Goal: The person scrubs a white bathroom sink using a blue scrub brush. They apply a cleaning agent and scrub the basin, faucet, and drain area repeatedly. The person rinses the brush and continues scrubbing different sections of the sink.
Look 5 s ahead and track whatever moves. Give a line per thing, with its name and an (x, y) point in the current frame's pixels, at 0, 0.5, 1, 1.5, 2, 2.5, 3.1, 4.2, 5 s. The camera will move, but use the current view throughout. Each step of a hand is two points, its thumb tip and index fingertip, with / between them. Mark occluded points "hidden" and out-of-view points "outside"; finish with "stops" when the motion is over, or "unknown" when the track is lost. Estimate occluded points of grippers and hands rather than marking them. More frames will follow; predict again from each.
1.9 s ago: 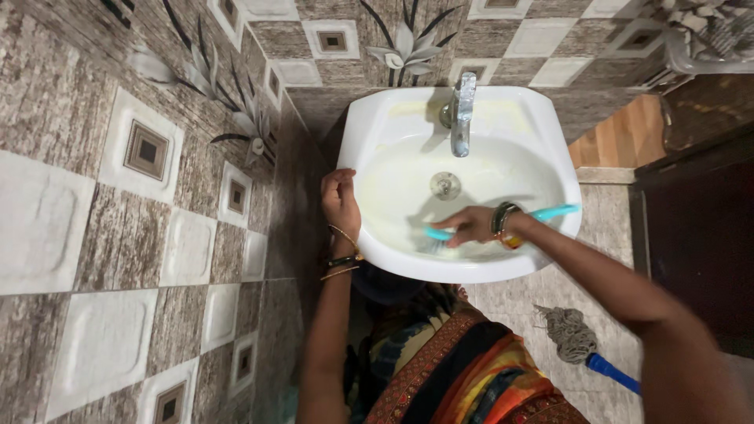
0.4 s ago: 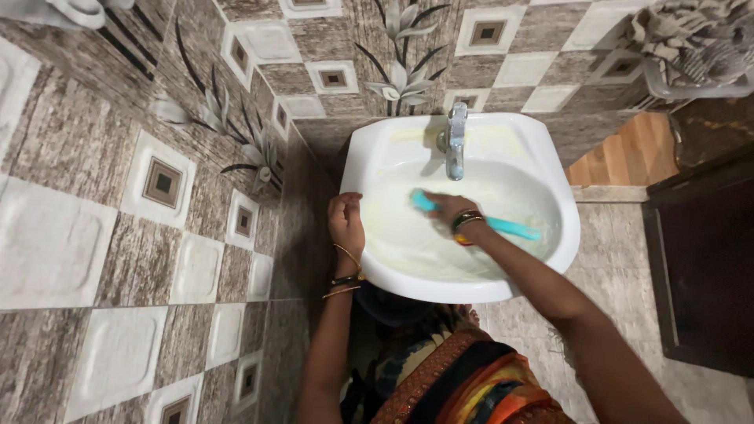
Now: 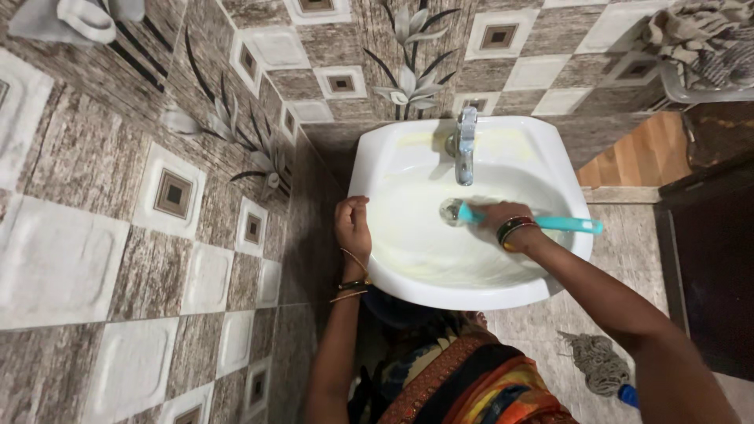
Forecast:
turquoise long-handled scrub brush: (530, 220) (488, 234) (471, 239) (476, 203) (467, 200) (459, 200) (444, 206) (558, 264) (558, 242)
left hand: (360, 203)/(366, 201) (358, 202)/(365, 201) (360, 202)/(367, 201) (361, 203)/(367, 201) (361, 201)/(367, 200) (359, 201)/(365, 199) (349, 205)/(359, 200) (444, 244)/(443, 218) (518, 230)/(535, 208)
right hand: (474, 227)/(463, 209) (436, 246)/(430, 223) (423, 255)/(414, 234) (444, 195)/(417, 186) (430, 197)/(417, 185) (422, 198)/(412, 185) (411, 192)/(410, 177) (504, 252)/(516, 234) (590, 279)/(600, 265)

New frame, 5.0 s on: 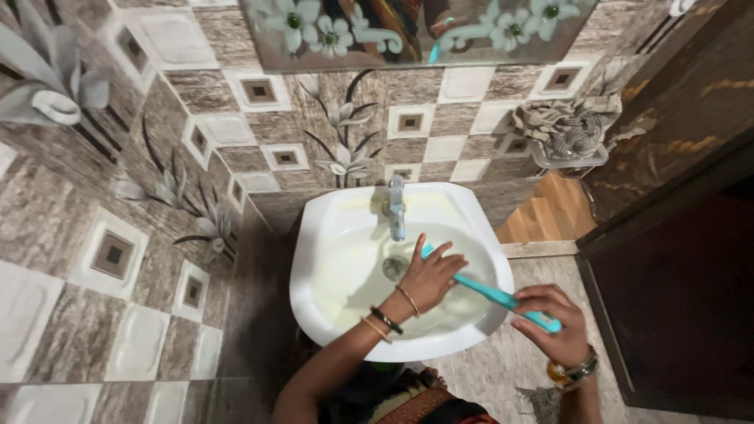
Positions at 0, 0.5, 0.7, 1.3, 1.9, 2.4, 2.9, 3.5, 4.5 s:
turquoise long-handled scrub brush: (485, 291) (457, 244) (460, 230) (478, 203) (480, 216) (464, 238) (456, 239) (447, 289) (364, 242)
left hand: (454, 283)/(465, 262) (431, 238)/(436, 208) (431, 223)/(432, 193) (444, 208)/(437, 183) (446, 218)/(437, 193) (443, 230)/(432, 206) (437, 219)/(428, 203) (431, 288)/(435, 273) (365, 237)/(360, 208)
right hand: (513, 323)/(519, 308) (468, 260)/(469, 257) (474, 236)/(473, 229) (499, 203)/(492, 204) (501, 219)/(493, 218) (480, 244)/(477, 238) (468, 249)/(468, 236) (453, 296)/(450, 289) (357, 252)/(356, 245)

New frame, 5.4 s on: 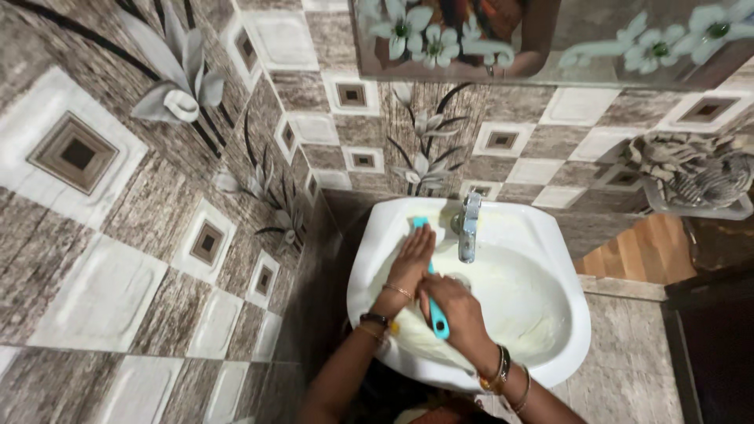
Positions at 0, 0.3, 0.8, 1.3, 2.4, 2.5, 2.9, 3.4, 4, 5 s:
turquoise long-handled scrub brush: (429, 277) (436, 245) (443, 266) (432, 271) (488, 324) (512, 334) (500, 268) (507, 251) (493, 267) (526, 274)
left hand: (430, 258)/(431, 224) (440, 237)/(443, 208) (441, 247)/(447, 228) (430, 256)/(431, 223) (428, 282)/(438, 247) (427, 278)/(430, 243) (422, 273)/(414, 241) (416, 269)/(401, 238) stops
right hand: (422, 294)/(422, 286) (428, 261)/(427, 256) (439, 287)/(438, 276) (426, 291)/(426, 284) (489, 340)/(485, 330) (518, 347)/(512, 337) (494, 284)/(495, 278) (503, 262)/(501, 257) (492, 281)/(492, 275) (516, 286)/(516, 276)

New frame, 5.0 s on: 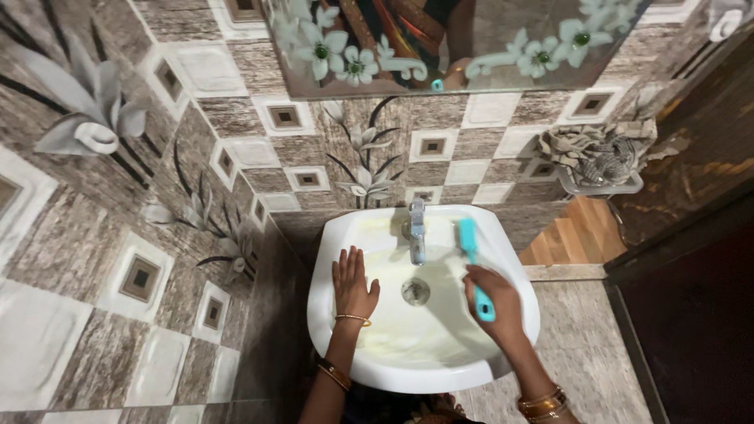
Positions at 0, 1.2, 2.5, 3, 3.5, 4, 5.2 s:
turquoise long-handled scrub brush: (475, 269) (489, 253) (533, 264) (512, 265) (515, 307) (478, 287) (459, 281)
left hand: (375, 280)/(358, 250) (375, 280)/(359, 246) (361, 275)/(358, 248) stops
right hand: (468, 281)/(467, 272) (490, 265)/(487, 257) (541, 275)/(531, 267) (518, 279)/(511, 270) (541, 347)/(526, 338) (508, 316)/(504, 311) (483, 305)/(480, 305)

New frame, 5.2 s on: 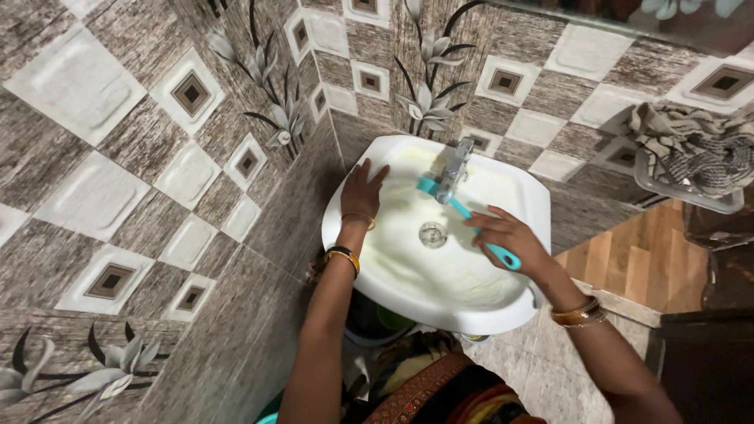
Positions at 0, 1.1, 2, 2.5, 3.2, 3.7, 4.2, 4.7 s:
turquoise long-handled scrub brush: (468, 216) (485, 222) (464, 214) (473, 220) (480, 234) (499, 245) (472, 229) (423, 221)
right hand: (481, 246)/(478, 244) (492, 246)/(495, 245) (477, 243)/(477, 241) (483, 248)/(484, 245) (495, 261)/(491, 259) (512, 275)/(510, 271) (487, 255)/(484, 253) (437, 240)/(432, 239)

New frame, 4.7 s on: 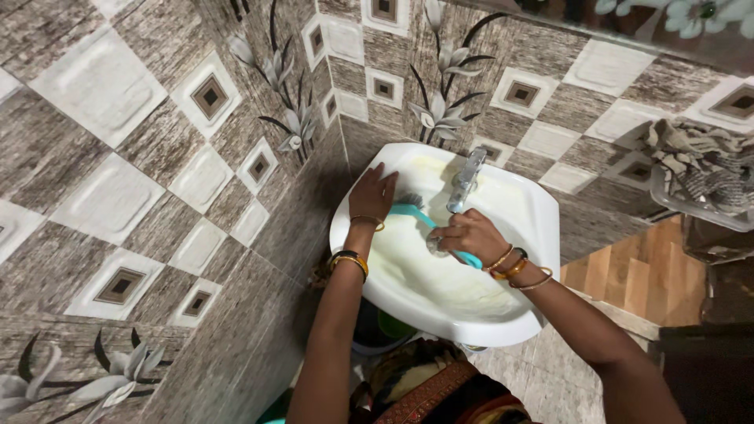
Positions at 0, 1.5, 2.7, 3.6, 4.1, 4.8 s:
turquoise long-handled scrub brush: (436, 230) (493, 247) (497, 238) (528, 290) (478, 264) (460, 270)
right hand: (450, 249)/(445, 248) (499, 263)/(492, 255) (497, 246)/(499, 240) (530, 295)/(524, 291) (482, 275)/(480, 274) (459, 285)/(462, 283)

